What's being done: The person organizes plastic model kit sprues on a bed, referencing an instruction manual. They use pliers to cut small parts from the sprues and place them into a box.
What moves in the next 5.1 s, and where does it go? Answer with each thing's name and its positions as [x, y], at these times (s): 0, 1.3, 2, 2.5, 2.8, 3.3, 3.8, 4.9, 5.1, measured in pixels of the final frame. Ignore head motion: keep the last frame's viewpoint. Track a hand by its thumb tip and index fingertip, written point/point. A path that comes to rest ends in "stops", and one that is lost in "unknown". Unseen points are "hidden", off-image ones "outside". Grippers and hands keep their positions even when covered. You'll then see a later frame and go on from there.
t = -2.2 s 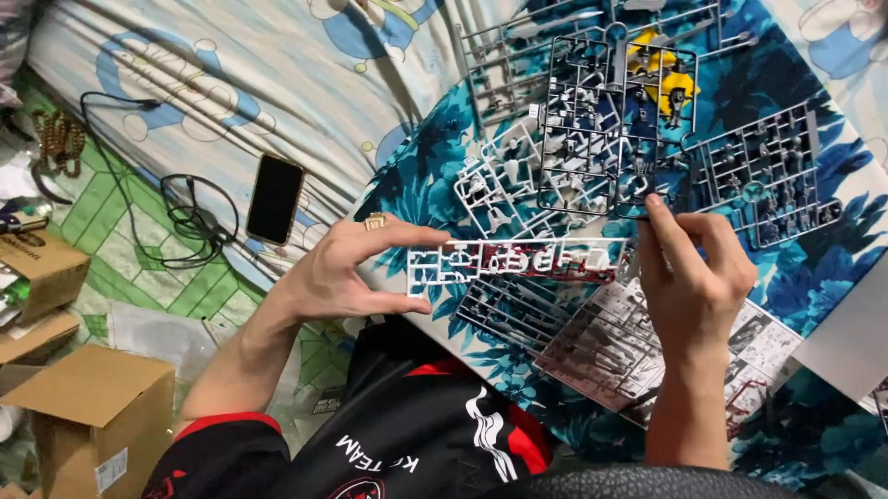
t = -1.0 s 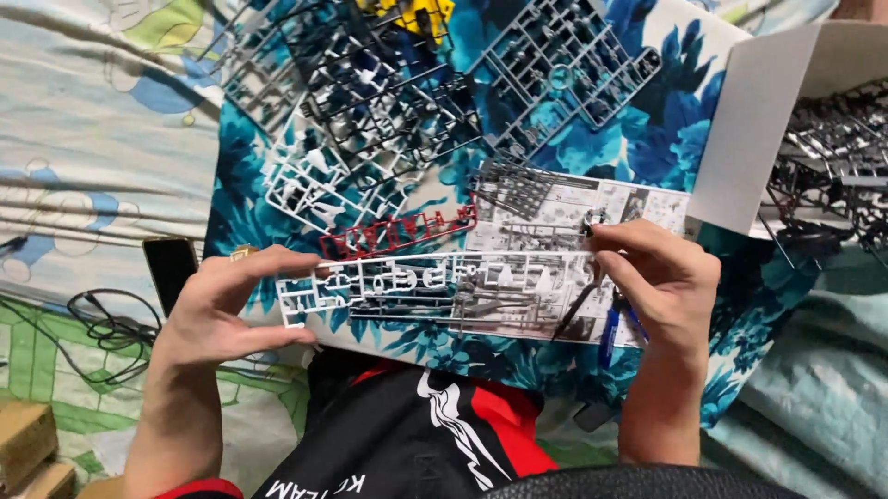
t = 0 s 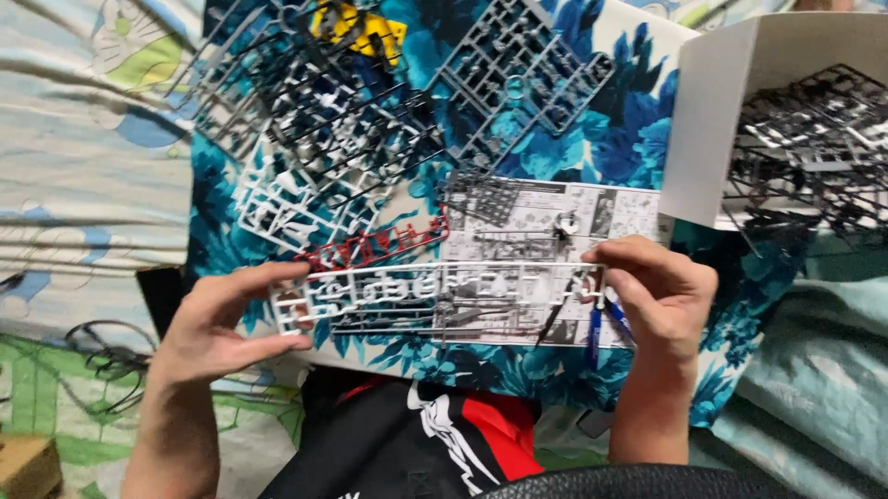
long white sprue: [437, 294] [398, 252] [314, 135] [319, 134] [318, 126] [327, 113] [339, 101] [335, 90] [335, 93]
wide white sprue: [305, 191] [305, 191] [305, 191] [305, 191] [301, 183] [335, 179] [349, 158] [327, 169] [303, 166]
small white sprue: hidden hidden hidden hidden hidden [299, 202] [309, 210] [292, 292] [293, 317]
left hand: [304, 348]/[299, 269] [278, 315]/[258, 247] [279, 253]/[226, 196] [237, 232]/[225, 188] [224, 221]/[210, 177] [268, 231]/[223, 191] [268, 248]/[236, 205] [232, 317]/[219, 302] [220, 340]/[201, 325]
right hand: [607, 271]/[604, 246] [542, 238]/[544, 206] [412, 187]/[391, 132] [400, 162]/[369, 139] [342, 298]/[298, 239] [353, 231]/[327, 210] [361, 211]/[341, 193] [345, 220]/[327, 199] [332, 226]/[311, 210]

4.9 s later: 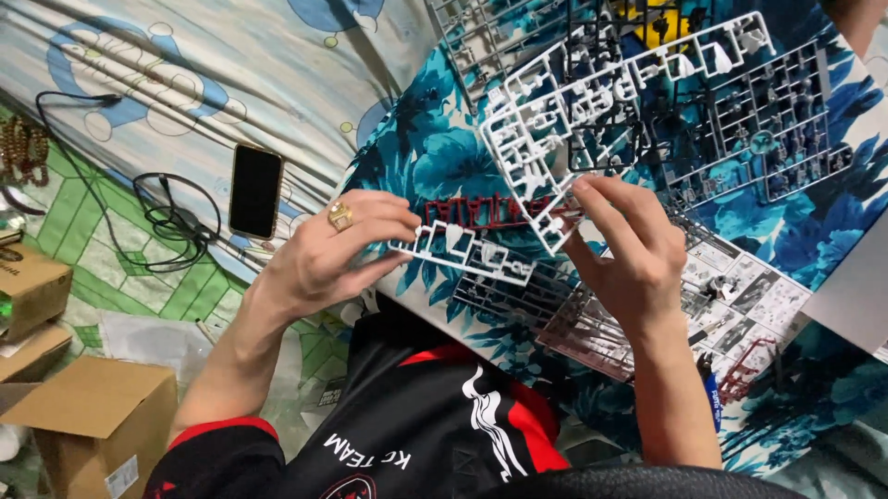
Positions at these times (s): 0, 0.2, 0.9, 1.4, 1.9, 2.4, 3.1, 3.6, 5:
long white sprue: [631, 80] [620, 81] [607, 96] stops
wide white sprue: [558, 150] [529, 134] [520, 132] stops
small white sprue: [461, 252] [474, 282] [550, 324] [574, 308] [564, 169] [564, 151] stops
red sprue: [493, 212] [493, 212] [493, 212] [493, 212] [493, 212] [493, 212] [544, 234] [540, 238] [592, 143]
left hand: [412, 257]/[418, 240] [418, 281]/[418, 262] [532, 323]/[540, 307] [578, 334]/[598, 309] [523, 209]/[523, 178] [466, 203]/[439, 146] [447, 254]/[446, 212] [448, 248]/[449, 211] [504, 182]/[500, 142]
right hand: [564, 210]/[574, 186] [537, 207]/[541, 187] [627, 373]/[629, 352] [654, 345]/[655, 326] [650, 311]/[664, 272] [683, 316]/[690, 287] [698, 330]/[704, 303] [696, 289]/[718, 267] [721, 258]/[731, 233]

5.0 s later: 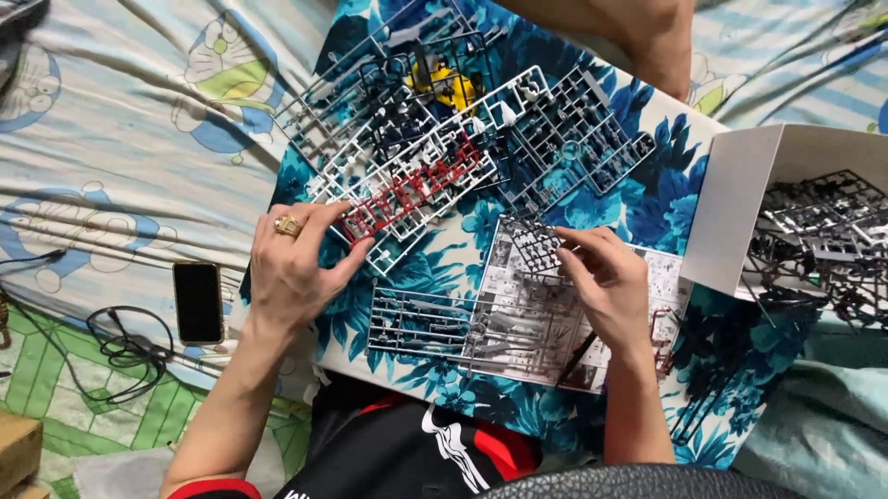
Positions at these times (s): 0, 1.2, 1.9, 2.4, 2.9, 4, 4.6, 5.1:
small dark grey sprue: [536, 249] [537, 190] stops
large grey sprue: hidden [832, 240] [832, 240] [832, 240] [823, 242] [860, 280] [591, 337] [517, 298]
left hand: [368, 238]/[348, 208] [386, 230]/[366, 200] [463, 341]/[472, 289] [463, 324]/[475, 293] [460, 315]/[469, 287] [479, 311]/[488, 291] [517, 345]/[544, 326] [462, 303]/[478, 283]
right hand: [563, 251]/[560, 229] [711, 323]/[728, 299] [858, 359]/[867, 343] outside outside outside [746, 327]/[685, 323] [664, 435]/[663, 409]

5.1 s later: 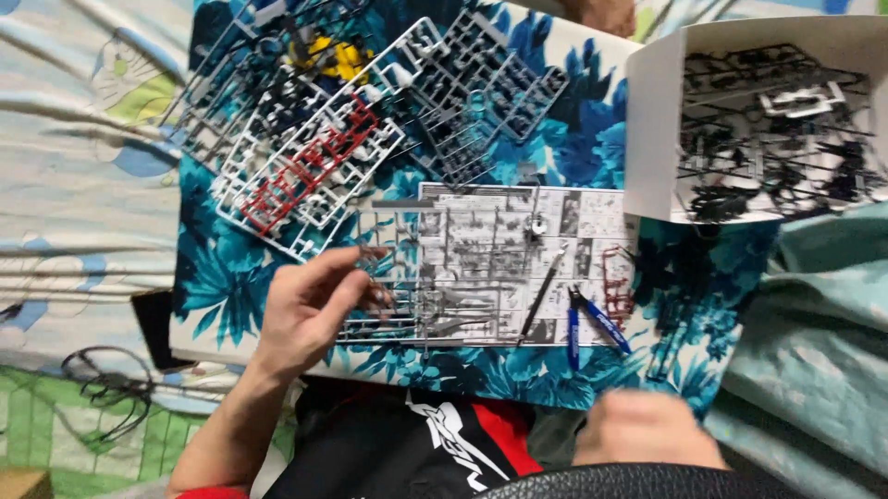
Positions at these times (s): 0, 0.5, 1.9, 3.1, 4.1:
large grey sprue: [437, 263] [292, 165] stops
long grey sprue: [423, 312] [423, 312] [446, 345] [441, 269] [432, 293]
left hand: [370, 279]/[384, 255] [252, 218]/[250, 202] [350, 324]/[366, 309] [322, 275]/[348, 254] [318, 288]/[346, 271]

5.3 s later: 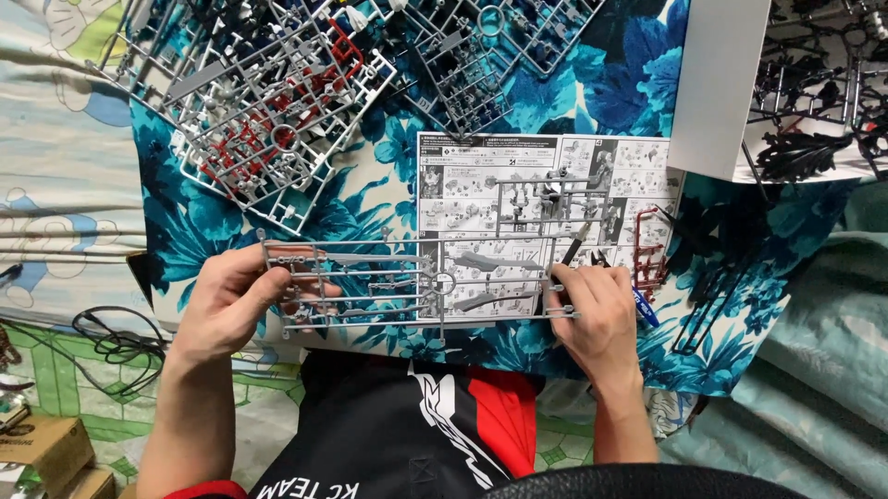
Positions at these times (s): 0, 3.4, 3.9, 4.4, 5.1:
long grey sprue: [427, 281] [463, 302] [478, 305] [459, 300] [437, 303]
left hand: [289, 271]/[323, 252] [341, 288]/[381, 269] [353, 284]/[393, 268] [334, 300]/[384, 273] [315, 305]/[370, 278]

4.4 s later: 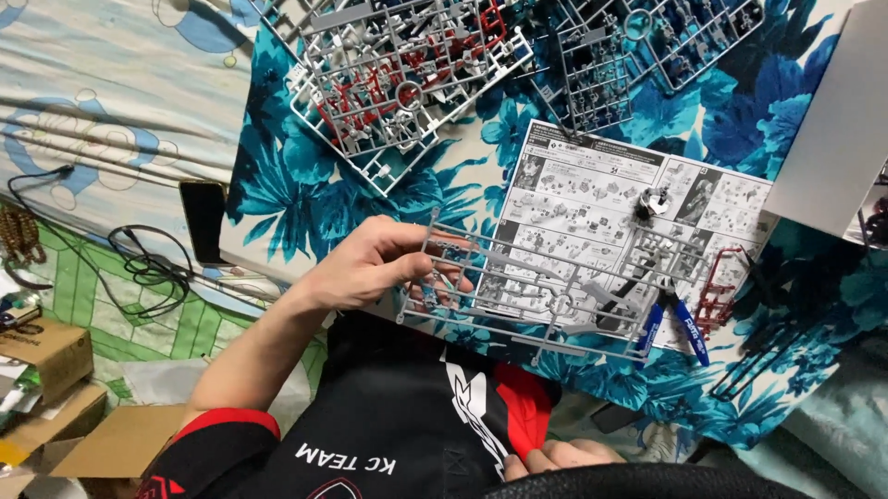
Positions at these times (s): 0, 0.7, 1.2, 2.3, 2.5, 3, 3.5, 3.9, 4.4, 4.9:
long grey sprue: [544, 291] [514, 290] [510, 295] [571, 322] [484, 311] [441, 277] [454, 277] [459, 271] stops
left hand: [433, 262]/[473, 248] [412, 263]/[457, 250] [407, 270]/[457, 249] [482, 300]/[520, 274] [398, 266]/[430, 259] [341, 248]/[336, 235] [359, 255]/[321, 255] [346, 256]/[305, 260] [490, 318]/[515, 252] [503, 308]/[528, 259]
right hand: [505, 482]/[510, 462] [622, 382]/[623, 390] [632, 344]/[634, 349] [692, 313]/[729, 290] [674, 332]/[710, 300] [609, 296]/[636, 275] [588, 301]/[619, 262] [583, 289]/[618, 254] [584, 292]/[618, 255] [604, 300]/[612, 264]

